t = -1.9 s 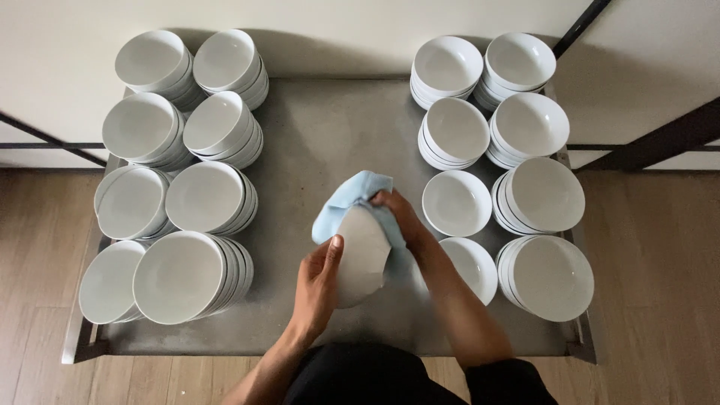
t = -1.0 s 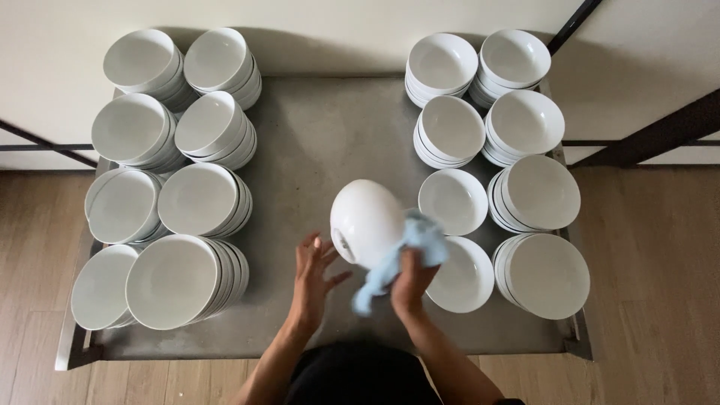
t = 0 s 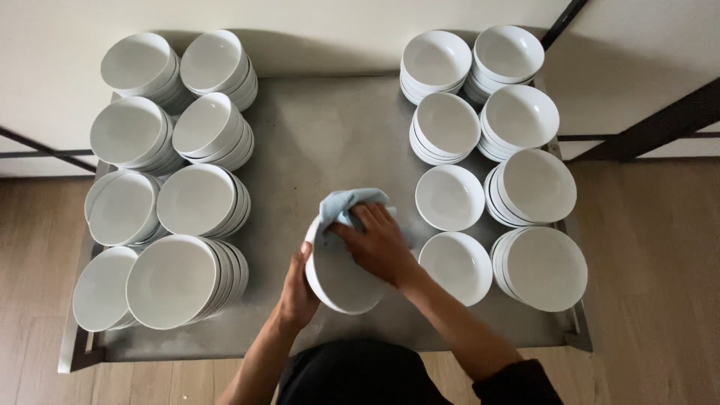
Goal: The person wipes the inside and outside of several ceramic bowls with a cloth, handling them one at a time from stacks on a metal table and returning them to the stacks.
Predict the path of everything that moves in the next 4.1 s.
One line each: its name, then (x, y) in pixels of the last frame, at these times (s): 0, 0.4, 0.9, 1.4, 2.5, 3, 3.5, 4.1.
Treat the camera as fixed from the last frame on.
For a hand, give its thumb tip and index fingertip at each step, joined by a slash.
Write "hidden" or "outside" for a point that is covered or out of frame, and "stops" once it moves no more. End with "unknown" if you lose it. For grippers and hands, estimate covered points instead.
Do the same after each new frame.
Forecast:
light blue cloth: (349, 206) (366, 297) (359, 208) (346, 285) (345, 239) (360, 259) (383, 292) (390, 250)
white ceramic bowl: (347, 263) (341, 251) (349, 258) (341, 254) (347, 269) (335, 261) (318, 239) (385, 191)
left hand: (304, 241)/(343, 243) (311, 236)/(318, 229) (309, 233)/(346, 237) (313, 240)/(329, 228) (321, 238)/(345, 232) (304, 239)/(315, 230) (282, 245)/(293, 222) (345, 291)/(364, 293)
right hand: (343, 231)/(334, 225) (340, 283)/(326, 264) (342, 231)/(333, 225) (332, 283)/(321, 273) (335, 263)/(334, 259) (362, 275)/(352, 263) (390, 289)/(385, 277) (400, 250)/(389, 227)

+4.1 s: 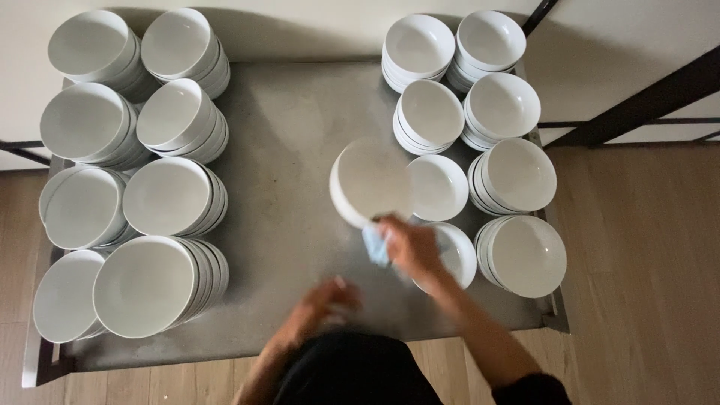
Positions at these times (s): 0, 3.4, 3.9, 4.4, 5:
light blue cloth: (377, 244) (354, 302) (352, 293) (361, 295) (352, 293)
white ceramic bowl: (371, 185) (420, 83) stops
right hand: (387, 244)/(376, 221) (351, 279)/(348, 278) (348, 270)/(346, 270) (354, 265)/(350, 265) (366, 294)/(343, 273)

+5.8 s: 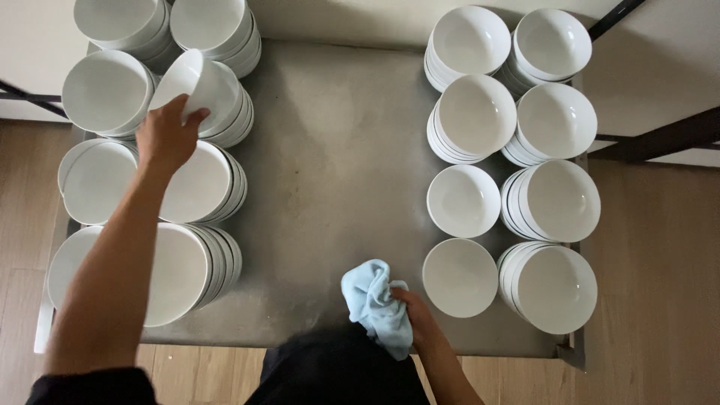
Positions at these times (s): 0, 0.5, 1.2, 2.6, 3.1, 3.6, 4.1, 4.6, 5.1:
light blue cloth: (376, 304) (380, 247) (363, 225) (369, 238) (351, 198) (362, 193) (356, 281) (338, 180) (365, 243)
white ceramic bowl: (180, 88) (280, 196) (330, 231) (341, 214) (362, 243) (351, 238) (337, 230) (351, 232) (340, 217)
left hand: (202, 110)/(189, 120) (254, 210)/(258, 208) (304, 215)/(327, 239) (313, 198)/(341, 225) (338, 241)/(349, 273) (330, 212)/(325, 250) (305, 220)/(314, 256) (336, 221)/(328, 253) (312, 200)/(341, 217)
right hand: (385, 289)/(374, 293) (396, 224)/(391, 214) (332, 295)/(323, 247) (353, 263)/(361, 236) (358, 175)/(347, 177) (346, 248)/(355, 213) (366, 255)/(363, 245) (338, 186)/(342, 174) (347, 270)/(366, 241)

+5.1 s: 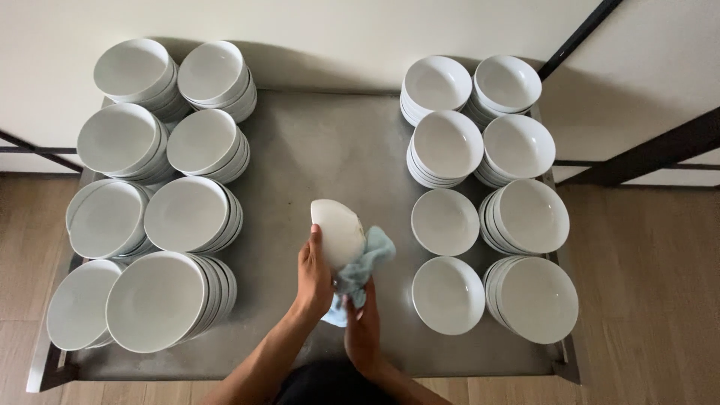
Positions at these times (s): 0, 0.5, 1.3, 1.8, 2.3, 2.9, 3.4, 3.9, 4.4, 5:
light blue cloth: (362, 268) (339, 228) (358, 282) (338, 217) (349, 258) (332, 207) (330, 236) (362, 278) (378, 243) (376, 233)
white ceramic bowl: (338, 239) (342, 260) (331, 239) (352, 259) (325, 238) (349, 244) (321, 240) (347, 234) (343, 221) (325, 238)
left hand: (312, 227)/(339, 242) (313, 262)/(342, 274) (299, 233)/(334, 234) (337, 270)/(330, 302) (304, 228)/(323, 255) (328, 246)/(329, 282) (301, 228)/(334, 251) (314, 239)/(339, 265) (282, 236)/(331, 229) (292, 215)/(340, 212)
right hand: (347, 294)/(363, 266) (349, 207)/(338, 209) (353, 311)/(354, 288) (350, 197)/(336, 202) (343, 304)/(349, 284) (366, 193)/(359, 202) (323, 285)/(345, 247) (364, 248)/(369, 246) (385, 253)/(399, 237) (380, 225)/(418, 210)

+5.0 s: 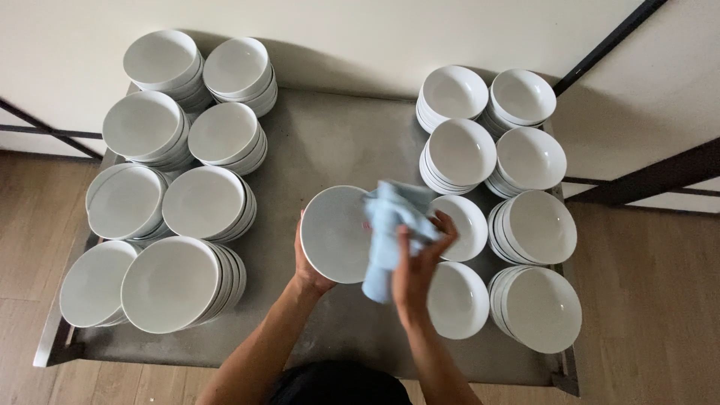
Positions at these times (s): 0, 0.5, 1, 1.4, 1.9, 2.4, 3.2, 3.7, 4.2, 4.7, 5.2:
light blue cloth: (394, 231) (337, 233) (365, 247) (352, 242) (373, 302) (362, 233) (394, 278) (361, 246) (355, 293) (329, 233) (383, 281)
white ceramic bowl: (341, 234) (354, 244) (360, 252) (364, 251) (359, 253) (364, 255) (359, 257) (359, 257) (359, 259) (360, 267) (351, 261)
left hand: (311, 208)/(357, 209) (313, 222)/(345, 227) (319, 219)/(355, 235) (325, 208)/(356, 234) (322, 218)/(348, 240) (320, 224)/(369, 232) (335, 223)/(354, 248) (326, 222)/(364, 224) (320, 228)/(355, 238) (321, 234)/(359, 251) (316, 226)/(353, 236)
right hand: (399, 223)/(436, 211) (325, 250)/(331, 214) (369, 277)/(370, 262) (366, 229)/(368, 211) (345, 295)/(349, 263) (361, 229)/(367, 215) (382, 261)/(377, 242) (350, 272)/(344, 238) (335, 293)/(351, 266) (349, 247)/(330, 239) (383, 271)/(385, 263)

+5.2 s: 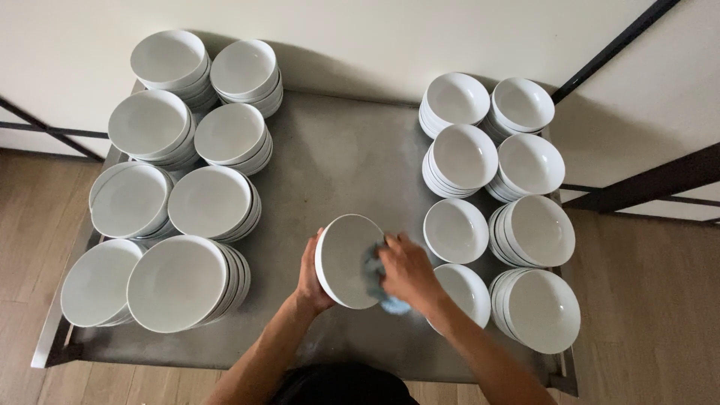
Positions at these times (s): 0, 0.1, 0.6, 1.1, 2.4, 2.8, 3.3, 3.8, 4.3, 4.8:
light blue cloth: (382, 281) (382, 302) (343, 279) (367, 256) (354, 287) (365, 236) (366, 300) (370, 230) (362, 309) (371, 229)
white ceramic bowl: (352, 261) (352, 259) (362, 261) (356, 258) (362, 269) (369, 276) (369, 268) (366, 274) stops
left hand: (318, 226)/(354, 236) (323, 219)/(355, 232) (332, 230)/(359, 238) (345, 217)/(364, 242) (331, 229)/(367, 247) (340, 235)/(369, 254) (341, 233)/(369, 243) (343, 232)/(372, 253) stops
right hand: (383, 271)/(385, 263) (376, 285)/(385, 283) (335, 262)/(339, 248) (382, 257)/(379, 257) (365, 302)/(349, 294) (346, 261)/(353, 268) (364, 293)/(373, 290) (361, 251)/(365, 259) (357, 298)/(343, 285) (352, 255)/(350, 260)

